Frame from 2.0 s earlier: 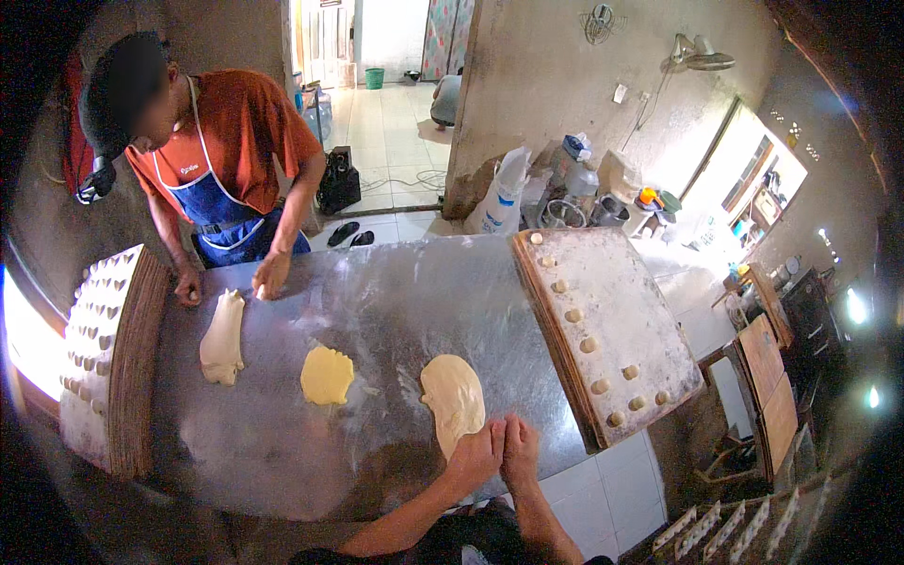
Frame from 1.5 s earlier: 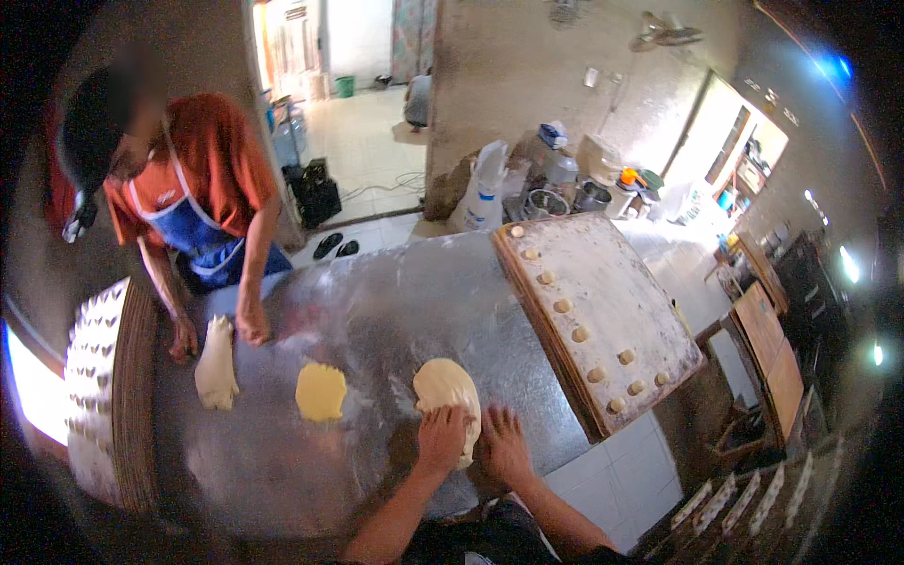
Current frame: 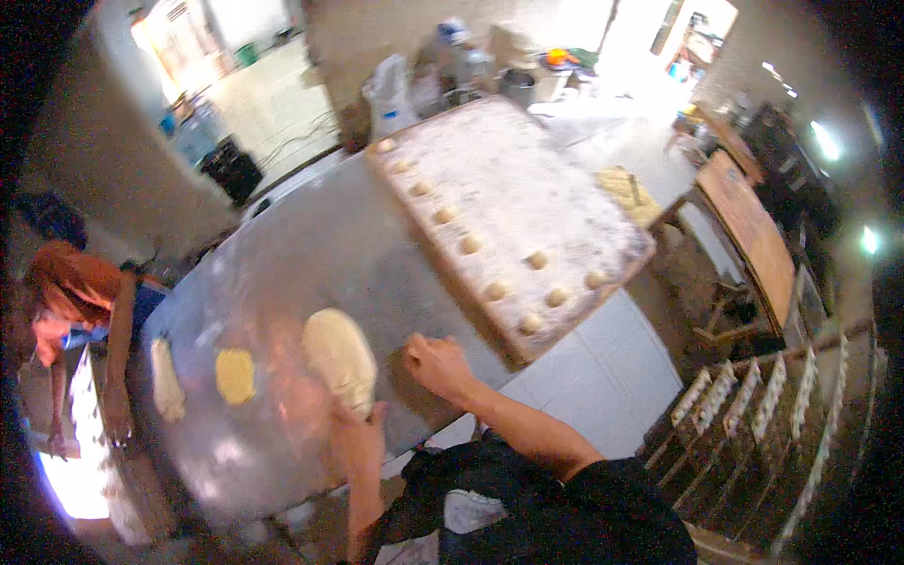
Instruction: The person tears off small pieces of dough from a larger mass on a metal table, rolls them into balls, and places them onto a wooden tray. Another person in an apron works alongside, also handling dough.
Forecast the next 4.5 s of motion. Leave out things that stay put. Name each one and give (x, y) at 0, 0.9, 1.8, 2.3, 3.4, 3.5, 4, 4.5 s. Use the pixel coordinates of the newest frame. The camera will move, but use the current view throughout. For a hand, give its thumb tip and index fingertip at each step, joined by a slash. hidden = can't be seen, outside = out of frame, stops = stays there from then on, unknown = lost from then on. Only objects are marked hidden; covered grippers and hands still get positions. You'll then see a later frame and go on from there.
small dough ball: (415, 353) (604, 260) stops
left hand: (369, 408)/(336, 399) (401, 468)/(383, 433) (366, 428)/(362, 416) (405, 385)/(403, 385) (298, 429)/(307, 431) (303, 428)/(311, 429) (295, 443)/(310, 449) (360, 390)/(364, 392)
right hand: (411, 359)/(415, 352) (352, 420)/(348, 404) (409, 421)/(397, 399) (415, 400)/(418, 415) (421, 346)/(417, 319) (402, 330)/(401, 305) (413, 342)/(409, 316) (407, 339)/(409, 333)

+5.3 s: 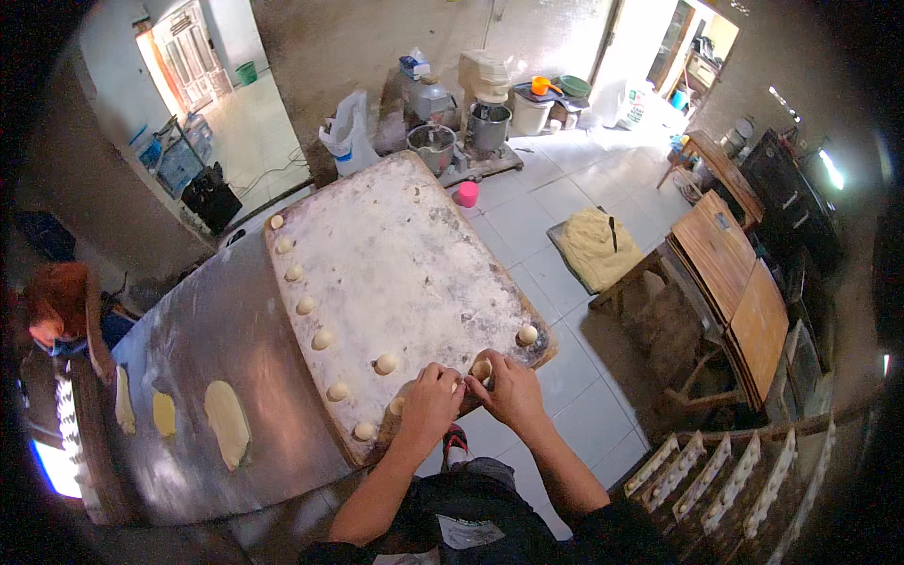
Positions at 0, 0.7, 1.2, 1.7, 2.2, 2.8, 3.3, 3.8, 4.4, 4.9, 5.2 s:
large pale dough mass: (226, 422) (226, 422) (226, 422) (226, 422) (226, 422) (226, 422) (245, 414) (248, 414) (227, 425) stops
small piece of dough: hidden hidden hidden hidden hidden hidden hidden (315, 473) (296, 459) (307, 420) (311, 418)
left hand: (464, 389)/(458, 381) (456, 404)/(438, 377) (294, 469)/(293, 465) (222, 499)/(218, 487) (169, 452)/(170, 433) (202, 432)/(188, 398) (259, 472)/(245, 444) (302, 469)/(304, 464) (246, 472)/(242, 463) (226, 455)/(231, 451) (231, 466)/(236, 462)
right hand: (477, 376)/(489, 356) (488, 370)/(494, 352) (509, 354)/(505, 336) (201, 437)/(187, 415) (166, 466)/(168, 438) (247, 456)/(250, 435) (262, 447)/(257, 453) (308, 467)/(317, 477) (287, 459)/(281, 434) (290, 405)/(298, 382) (291, 405)/(307, 380)

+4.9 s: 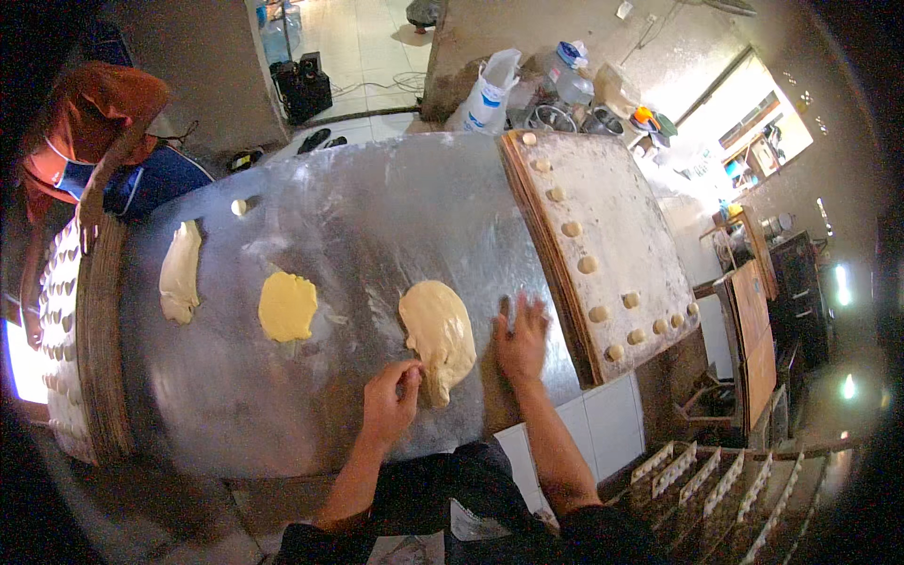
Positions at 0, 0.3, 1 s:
small piece of dough: (521, 339) (521, 338) (493, 327)
right hand: (502, 321)/(520, 298) (497, 322)/(527, 298) (473, 322)/(478, 295)

